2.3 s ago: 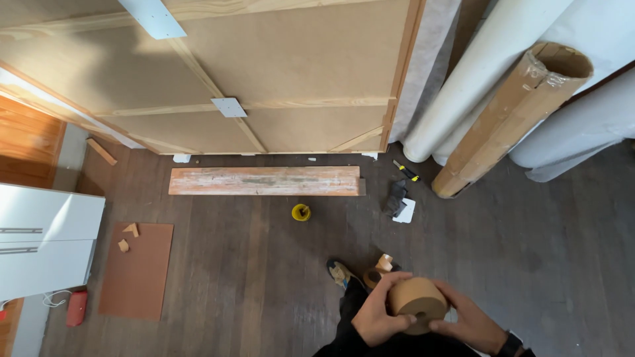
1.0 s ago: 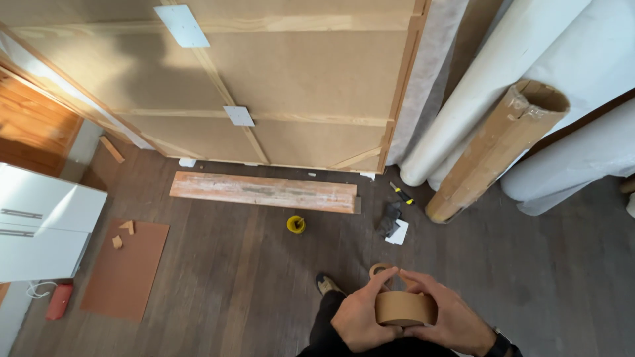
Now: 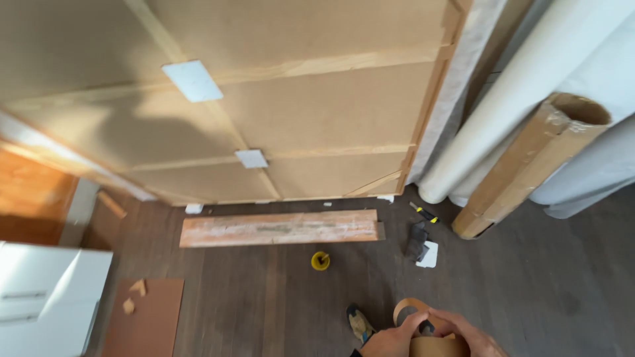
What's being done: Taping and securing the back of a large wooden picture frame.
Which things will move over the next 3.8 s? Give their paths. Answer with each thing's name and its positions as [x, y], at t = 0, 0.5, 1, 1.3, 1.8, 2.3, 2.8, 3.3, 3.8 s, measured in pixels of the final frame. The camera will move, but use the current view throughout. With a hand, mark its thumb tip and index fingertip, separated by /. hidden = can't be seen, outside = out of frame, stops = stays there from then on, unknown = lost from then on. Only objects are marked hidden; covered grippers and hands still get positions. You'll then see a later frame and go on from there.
brown paper tape roll with loose end: [435, 346] outside outside outside outside outside outside outside outside
left hand: [416, 349]/[423, 312] outside/[426, 346] outside outside outside outside outside outside outside
right hand: [442, 352]/[433, 313] outside/[440, 349] outside outside outside outside outside outside outside

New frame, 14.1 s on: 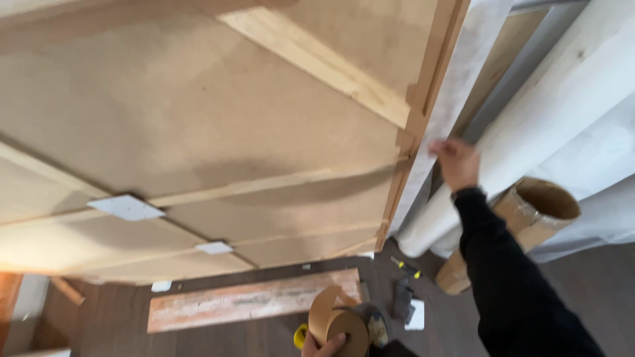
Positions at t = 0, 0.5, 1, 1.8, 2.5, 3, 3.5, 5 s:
brown paper tape roll with loose end: [342, 330] [342, 353] outside outside outside outside outside [290, 304]
right hand: [427, 148]/[431, 149] [413, 144]/[420, 148] [390, 291]/[395, 294] outside outside [461, 321]/[456, 322] [401, 342]/[390, 337] [265, 335]/[266, 330]

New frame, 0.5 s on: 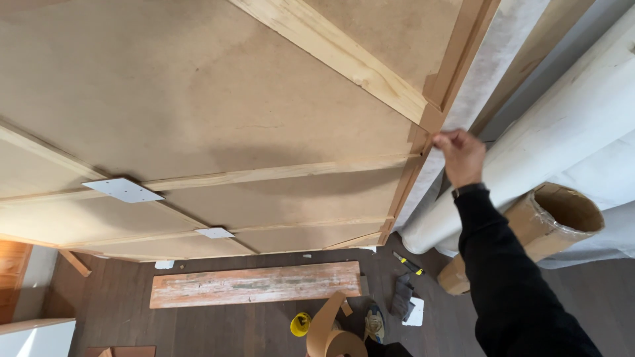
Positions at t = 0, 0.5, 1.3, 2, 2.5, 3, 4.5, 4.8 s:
brown paper tape roll with loose end: [342, 346] outside outside outside outside outside [294, 290] [269, 310]
right hand: [428, 137]/[434, 142] [394, 286]/[399, 288] outside outside [467, 324]/[462, 325] [403, 343]/[393, 336] [268, 320]/[269, 315] [265, 317]/[267, 315]

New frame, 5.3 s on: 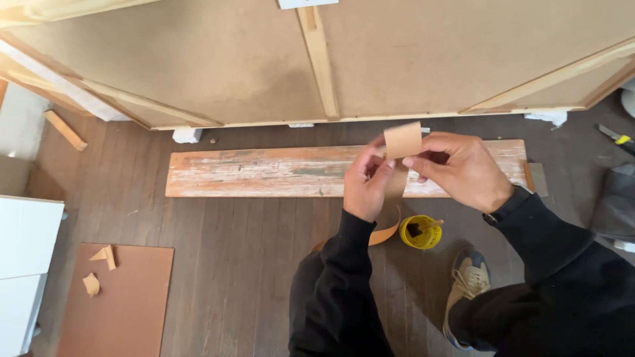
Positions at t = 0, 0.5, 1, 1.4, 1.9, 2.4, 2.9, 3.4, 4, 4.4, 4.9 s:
brown paper tape roll with loose end: [399, 159] [392, 162] [390, 151] [388, 151] [391, 152] [389, 138] [401, 145] [407, 144] [401, 154] [403, 153] [388, 186]
left hand: [390, 164]/[383, 144] [367, 152]/[372, 140] [381, 154]/[375, 141] [372, 153]/[372, 138] [373, 155]/[371, 131] [374, 156]/[369, 137] [378, 165]/[379, 143] [391, 167]/[388, 144] [388, 166]/[380, 140] [387, 171]/[380, 146] [390, 170]/[382, 148]
right hand: [410, 162]/[409, 162] [393, 149]/[390, 122] [397, 132]/[401, 116] [391, 137]/[398, 120] [387, 138]/[391, 126] [399, 137]/[405, 112] [409, 140]/[401, 121] [405, 134]/[411, 128] [402, 135]/[412, 131] [411, 123]/[418, 127] [384, 160]/[388, 158]

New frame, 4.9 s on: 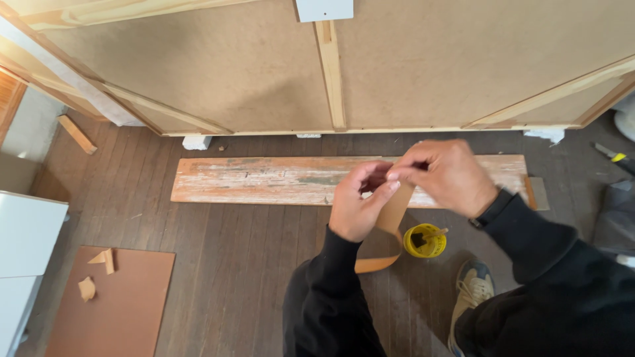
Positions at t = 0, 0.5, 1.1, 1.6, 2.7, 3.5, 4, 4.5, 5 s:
brown paper tape roll with loose end: [395, 202] [390, 212] [412, 189] [411, 207] [392, 205] [407, 165] [400, 158] stops
left hand: [398, 187]/[390, 166] [392, 186]/[392, 180] [404, 181]/[407, 182] [391, 177]/[400, 178] [374, 179]/[375, 178] [397, 180]/[384, 167] [387, 175]/[381, 167] [385, 175]/[379, 161] [390, 177]/[393, 168]
right hand: [393, 176]/[397, 174] [403, 191]/[403, 186] [423, 182]/[417, 184] [420, 182]/[414, 181] [443, 157]/[433, 154] [417, 166]/[415, 165] [415, 165]/[411, 164] [410, 176]/[411, 165] [411, 172]/[417, 160]

